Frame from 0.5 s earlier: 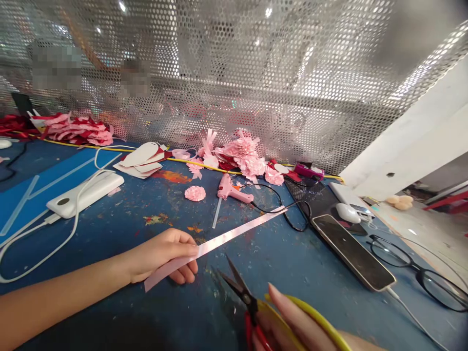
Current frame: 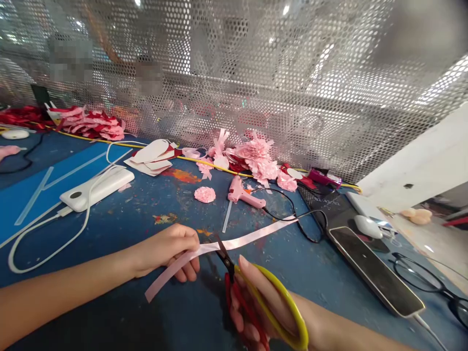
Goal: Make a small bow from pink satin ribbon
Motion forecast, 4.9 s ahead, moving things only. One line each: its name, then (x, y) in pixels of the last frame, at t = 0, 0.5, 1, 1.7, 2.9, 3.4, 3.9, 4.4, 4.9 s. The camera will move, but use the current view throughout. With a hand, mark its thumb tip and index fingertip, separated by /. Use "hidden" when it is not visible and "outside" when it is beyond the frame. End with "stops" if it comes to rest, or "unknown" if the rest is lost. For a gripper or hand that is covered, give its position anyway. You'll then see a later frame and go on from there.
pink satin ribbon strip: (219, 246) (225, 236) (244, 235) (244, 235) (271, 238) (287, 228) (291, 183) (290, 194) (282, 196)
pink satin ribbon offcut: hidden hidden (202, 248) (210, 247) (192, 154) stops
red and yellow handled scissors: (249, 291) (246, 287) (252, 294) (271, 279) (360, 279) stops
left hand: (202, 245)/(196, 255) (213, 234)/(203, 266) (213, 249)/(223, 218) (219, 248)/(221, 263) (198, 120)/(194, 122) (292, 221)/(312, 224) (301, 181)/(292, 185) (301, 196)/(287, 194) (293, 196)/(284, 195)
right hand: (236, 253)/(239, 325) (242, 251)/(229, 313) (273, 259)/(232, 323) (286, 239)/(263, 300) (256, 256)/(242, 271) (292, 187)/(298, 191) (326, 179)/(319, 189) (297, 193)/(292, 198) (292, 195)/(283, 200)

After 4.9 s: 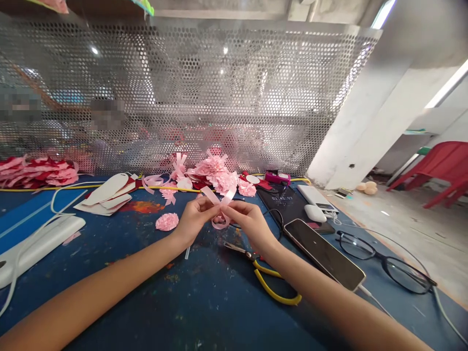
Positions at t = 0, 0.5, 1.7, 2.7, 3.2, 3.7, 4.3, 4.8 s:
pink satin ribbon strip: (220, 207) (228, 226) (237, 264) stops
white earbud case: (314, 213) (314, 213) (314, 213) (314, 213) (314, 213) (313, 213) (327, 222) (340, 226)
left hand: (224, 205)/(221, 206) (232, 226)/(227, 227) (239, 266)/(231, 268) stops
right hand: (222, 206)/(219, 211) (250, 202)/(251, 199) (325, 245)/(317, 215) (327, 252)/(315, 219) (327, 228)/(324, 212) (311, 217)/(302, 209) (315, 215)/(332, 221) (328, 231)/(330, 226)

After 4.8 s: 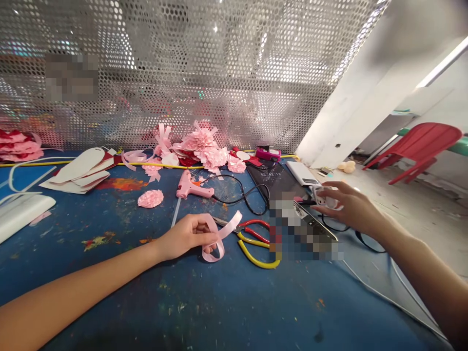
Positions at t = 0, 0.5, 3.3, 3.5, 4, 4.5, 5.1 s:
pink satin ribbon strip: (219, 236) (218, 236) (218, 230) (212, 221) (215, 221) (215, 217) (214, 223)
left hand: (220, 236)/(216, 237) (221, 236)/(215, 238) (220, 230)/(216, 233) (215, 221)/(213, 226) (218, 224)/(215, 226) (214, 217)/(215, 222) (215, 220)/(215, 225)
right hand: (314, 202)/(316, 198) (324, 204)/(316, 200) unknown

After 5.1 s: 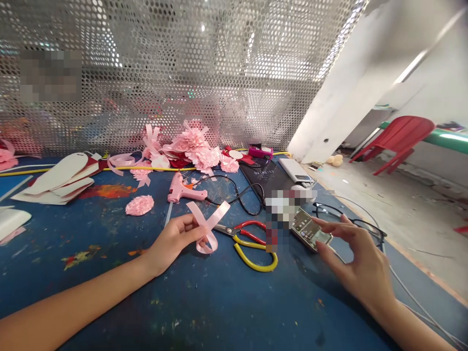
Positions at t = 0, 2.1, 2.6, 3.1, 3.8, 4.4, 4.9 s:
white earbud case: hidden hidden hidden (328, 179) (325, 185) (315, 188) (308, 190)

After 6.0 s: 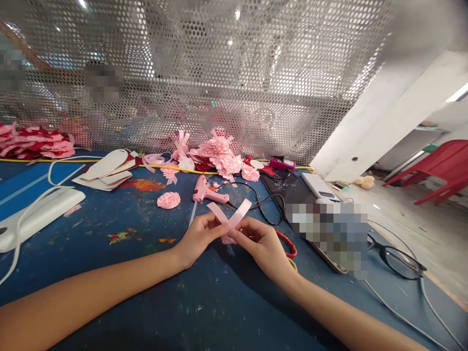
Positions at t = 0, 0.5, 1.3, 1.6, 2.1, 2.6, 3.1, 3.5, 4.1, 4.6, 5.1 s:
left hand: (232, 224)/(232, 228) (235, 228)/(235, 229) (234, 226)/(230, 221) (235, 226)/(233, 229) (227, 219)/(228, 218) (232, 222)/(234, 224) (233, 230)/(226, 231) (228, 220)/(226, 214) (226, 219)/(220, 208) (231, 230)/(227, 218) (224, 216)/(230, 216)
right hand: (229, 229)/(231, 236) (233, 225)/(235, 232) (237, 232)/(235, 233) (235, 233)/(237, 228) (237, 236)/(234, 227) (240, 223)/(240, 234) (233, 228)/(236, 239) (232, 231)/(237, 228) (229, 237)/(236, 242) (228, 239)/(226, 235) (235, 226)/(238, 238)

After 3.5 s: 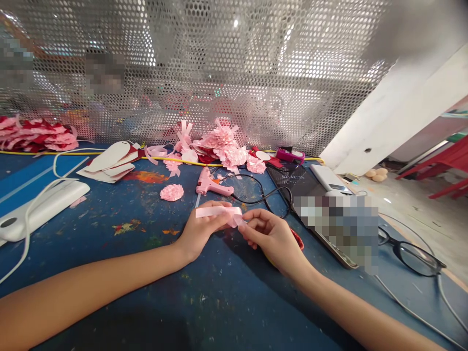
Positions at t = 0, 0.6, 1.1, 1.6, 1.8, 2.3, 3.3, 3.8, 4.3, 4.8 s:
pink satin ribbon strip: (230, 214) (228, 215) (229, 219) (233, 217) (230, 210) (230, 210) (225, 217) (230, 221) (229, 225) (230, 220)
left hand: (232, 213)/(231, 207) (230, 212)/(225, 200) (236, 224)/(232, 211) (229, 209)/(235, 209) (222, 200)/(224, 205) (219, 196)/(222, 199) (233, 216)/(231, 210) (232, 218)/(230, 214) (238, 223)/(241, 222) (233, 220)/(227, 211)
right hand: (238, 224)/(242, 221) (234, 230)/(241, 235) (233, 232)/(231, 228) (241, 219)/(243, 231) (242, 218)/(245, 228) (240, 221)/(242, 228) (241, 225)/(241, 222) (240, 225)/(245, 234) (237, 226)/(235, 233) (240, 222)/(243, 235)

